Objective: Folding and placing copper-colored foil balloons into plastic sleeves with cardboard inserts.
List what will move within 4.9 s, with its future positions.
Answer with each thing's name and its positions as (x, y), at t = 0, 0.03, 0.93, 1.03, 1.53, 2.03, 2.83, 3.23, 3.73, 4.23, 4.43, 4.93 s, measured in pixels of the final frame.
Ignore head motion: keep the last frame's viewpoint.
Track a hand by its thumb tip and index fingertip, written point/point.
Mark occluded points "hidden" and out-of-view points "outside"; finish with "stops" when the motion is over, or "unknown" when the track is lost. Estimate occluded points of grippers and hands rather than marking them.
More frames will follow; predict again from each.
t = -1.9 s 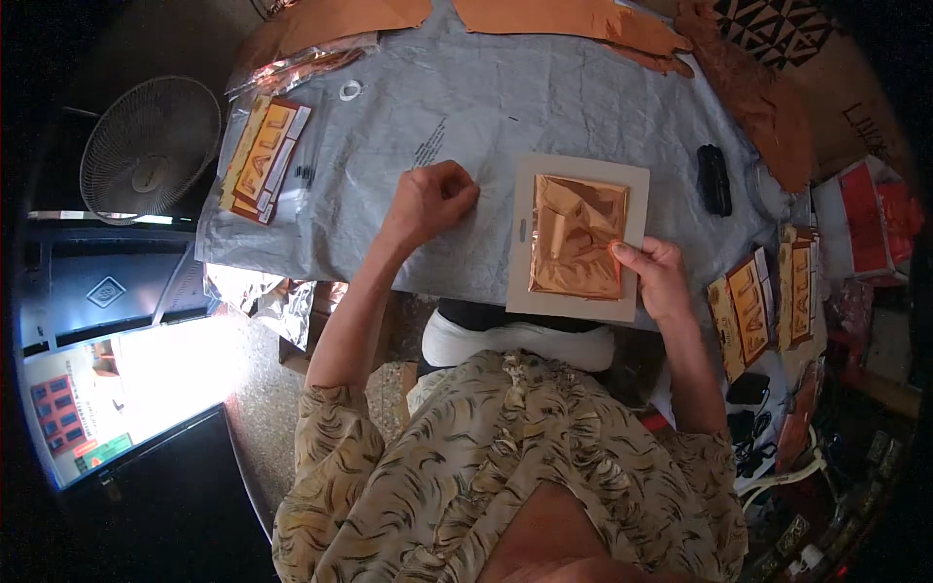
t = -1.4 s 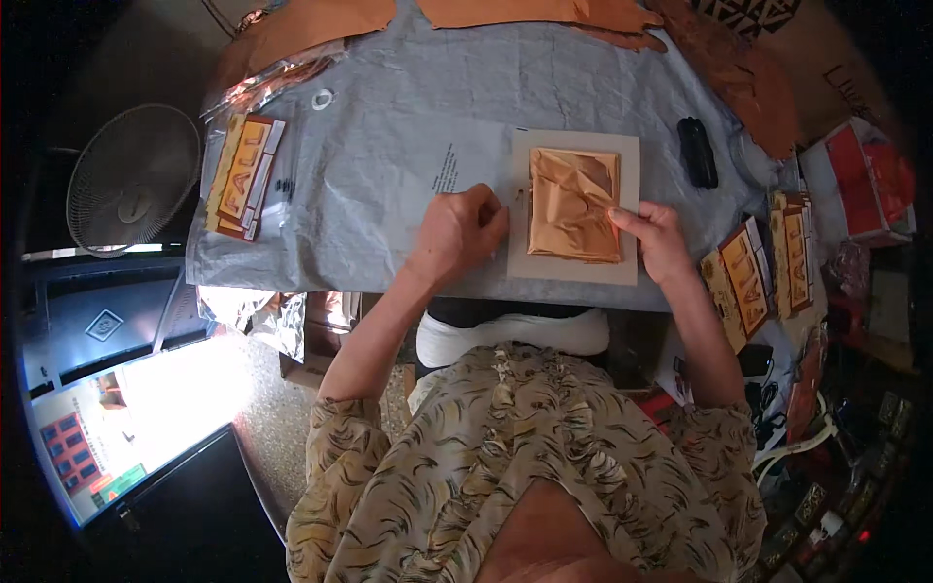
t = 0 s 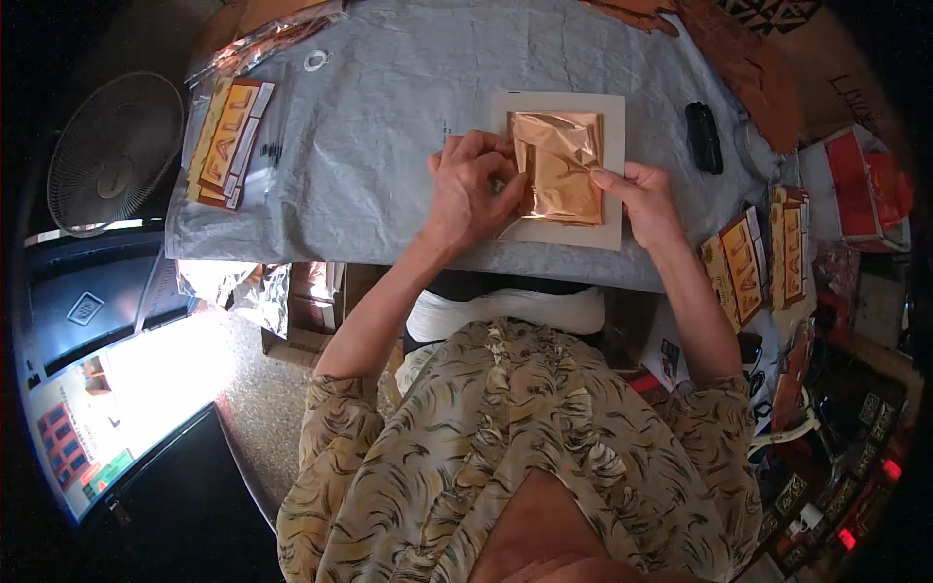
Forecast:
folded copper foil balloons on cardboard insert: (557, 168) (555, 167) (537, 163) (535, 162) (502, 153) (556, 132) (568, 147) (594, 148) (569, 155) (566, 160) (563, 159) (557, 156)
clear plastic sleeve with printed warning: (458, 160) (457, 160) (447, 158) (443, 158) (426, 149) (489, 106) (547, 141) (578, 138) (560, 146) (553, 153) stops
left hand: (521, 182)/(510, 182) (520, 182)/(509, 179) (511, 190)/(493, 122) (512, 191)/(493, 122) (515, 181)/(490, 111) (428, 141)/(451, 110) (583, 172)/(602, 155) (520, 140)/(511, 108) (511, 168)/(519, 96) (495, 204)/(498, 95) stops
right hand: (595, 172)/(591, 173) (593, 171)/(589, 173) (577, 169)/(571, 169) (573, 168)/(568, 168) (541, 155)/(536, 155) (604, 159)/(591, 152) (615, 180)/(603, 167) (634, 176)/(622, 169) (613, 166)/(602, 160) (607, 166)/(599, 164) (603, 166)/(594, 166) (598, 160)/(591, 163)

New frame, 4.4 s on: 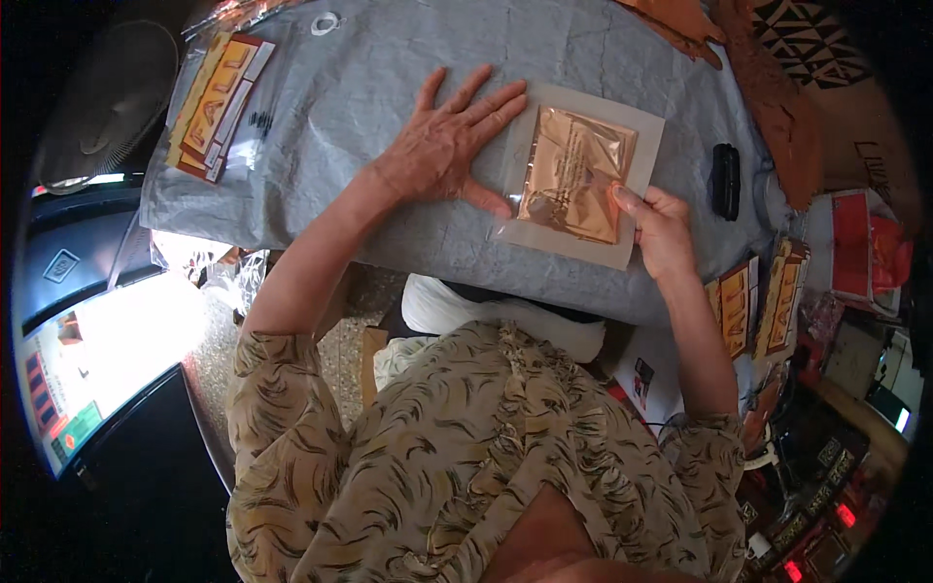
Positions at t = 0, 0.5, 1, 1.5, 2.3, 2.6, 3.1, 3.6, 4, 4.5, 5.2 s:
folded copper foil balloons on cardboard insert: (577, 175) (572, 168) (574, 165) (587, 164) (582, 175) (576, 172) (572, 163) (578, 194) (573, 203) (565, 211) (554, 210)
clear plastic sleeve with printed warning: (569, 171) (567, 165) (573, 164) (594, 159) (591, 172) (585, 170) (578, 159) (575, 186) (571, 196) (565, 202) (553, 200)
left hand: (499, 216)/(523, 95) (497, 219)/(524, 91) (533, 90)/(525, 59) (528, 119)/(561, 132) (554, 175)/(572, 162) (548, 169)/(565, 158) (541, 171)/(555, 152) (497, 152)/(515, 123) (535, 133)/(546, 133) (537, 137)/(537, 145) (511, 106)/(530, 108)
right hand: (619, 191)/(609, 188) (615, 183)/(605, 183) (625, 183)/(616, 181) (640, 190)/(631, 181) (628, 240)/(626, 212) (625, 240)/(625, 209) (690, 210)/(699, 180) (671, 205)/(661, 179) (668, 201)/(657, 187) (657, 190)/(646, 172) (646, 161)/(636, 152)

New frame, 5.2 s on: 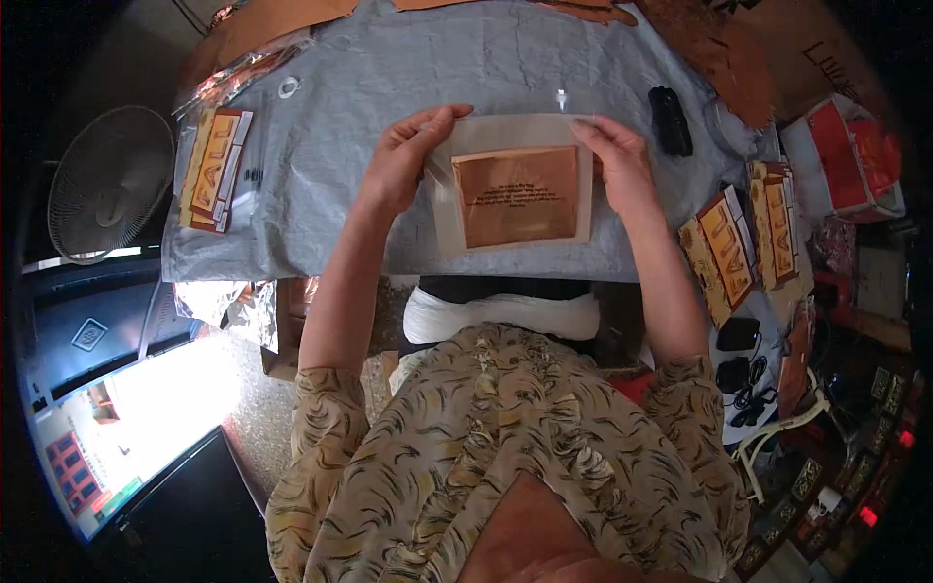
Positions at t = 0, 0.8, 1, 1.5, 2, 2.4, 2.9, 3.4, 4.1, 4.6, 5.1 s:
left hand: (444, 113)/(464, 111) (494, 198)/(490, 130) (478, 195)/(482, 141) (445, 144)/(452, 114) (452, 223)/(444, 155) (451, 120)/(445, 101) (441, 110)/(442, 118) (454, 120)/(480, 123) (459, 113)/(481, 119) (461, 122)/(474, 120) (451, 113)/(470, 93)
right hand: (580, 125)/(572, 122) (509, 191)/(528, 129) (518, 195)/(524, 148) (538, 157)/(536, 122) (602, 121)/(593, 95) (572, 122)/(574, 107) (585, 106)/(580, 104) (595, 114)/(585, 115) (580, 117)/(570, 112) (579, 129)/(569, 123) (593, 100)/(584, 98)

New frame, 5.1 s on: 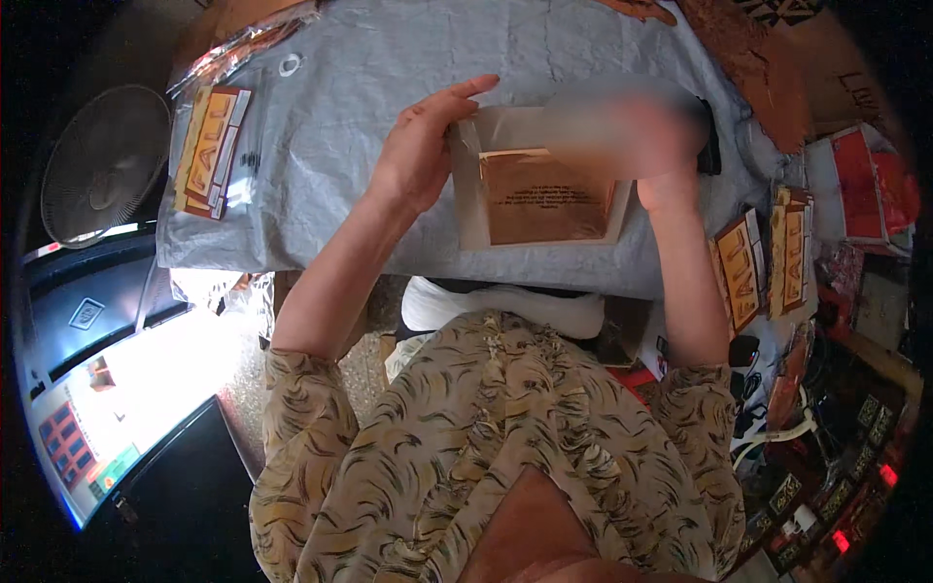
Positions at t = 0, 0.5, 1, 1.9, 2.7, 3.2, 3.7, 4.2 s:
folded copper foil balloons on cardboard insert: (547, 192) (541, 211) (529, 207) (531, 215) (529, 210) (519, 199) (559, 221) (536, 311)
clear plastic sleeve with printed warning: (544, 185) (538, 203) (527, 200) (529, 209) (527, 204) (516, 193) (557, 214) (539, 302)
left hand: (467, 107)/(490, 85) (469, 116)/(490, 102) (477, 130)/(483, 124) (440, 175)/(476, 144) (431, 167)/(469, 142) (543, 115)/(510, 106) (517, 145)/(499, 135) (490, 234)/(494, 224)
right hand: (624, 106)/(614, 102) (626, 132)/(611, 114) (600, 147)/(595, 137) (615, 170)/(600, 155) (558, 188)/(593, 135) (565, 172)/(604, 127) (661, 171)/(647, 152) (649, 270)/(631, 243)

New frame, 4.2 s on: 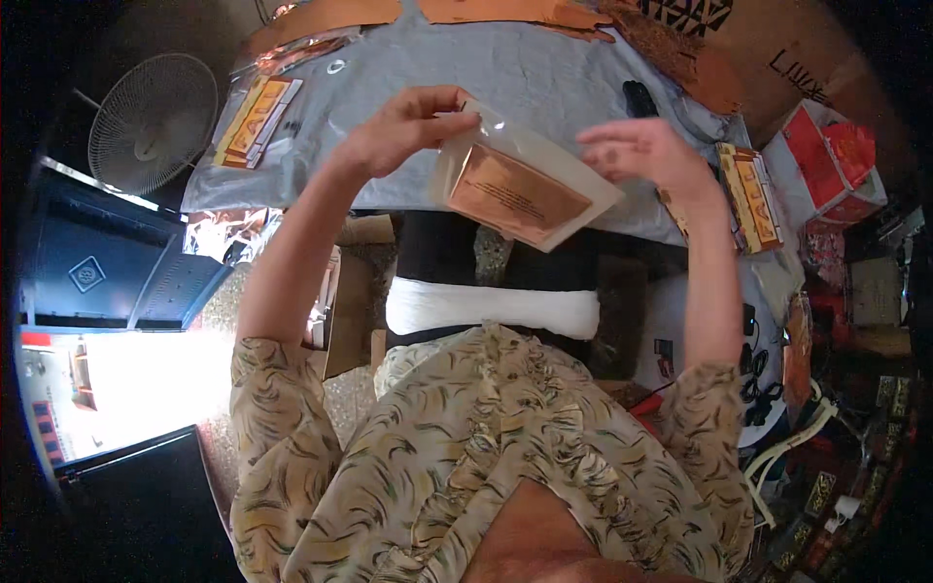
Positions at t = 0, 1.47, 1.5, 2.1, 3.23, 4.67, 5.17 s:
folded copper foil balloons on cardboard insert: (518, 195) (497, 170) (498, 170) (495, 175) (499, 165) (464, 156) (464, 156)
clear plastic sleeve with printed warning: (519, 188) (495, 166) (497, 165) (492, 170) (494, 161) (464, 154) (464, 154)
left hand: (476, 120)/(479, 127) (458, 177)/(444, 132) (457, 175)/(444, 132) (460, 104)/(454, 95) (472, 94)/(487, 94) (410, 78)/(406, 66) (442, 67)/(440, 60)
right hand: (598, 140)/(583, 137) (524, 117)/(524, 98) (523, 116)/(523, 100) (507, 109)/(507, 93) (488, 88)/(481, 77) (600, 319)/(604, 312) (622, 419)/(629, 410)

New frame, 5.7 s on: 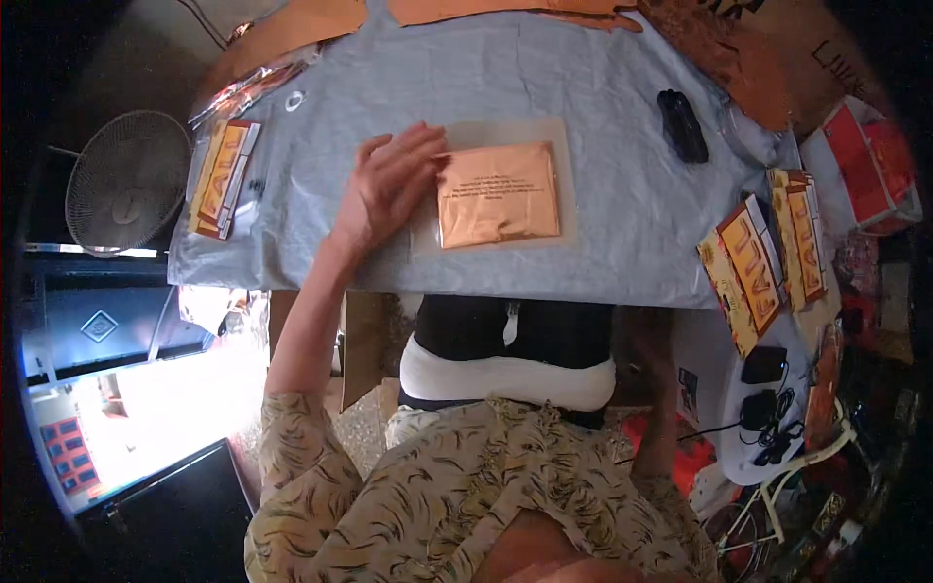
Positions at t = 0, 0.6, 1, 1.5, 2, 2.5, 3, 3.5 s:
folded copper foil balloons on cardboard insert: (497, 192) (487, 200) (480, 205) (480, 206) (479, 207) (480, 207) (483, 201) (486, 195)
clear plastic sleeve with printed warning: (494, 187) (483, 195) (477, 200) (477, 201) (475, 201) (477, 201) (481, 195) (482, 190)
right hand: (648, 291)/(658, 282) (525, 224)/(516, 164) (508, 191)/(502, 150) (525, 138)/(524, 81) (540, 139)/(531, 131) (556, 147)/(538, 135) (431, 199)/(450, 139) (514, 172)/(534, 124)

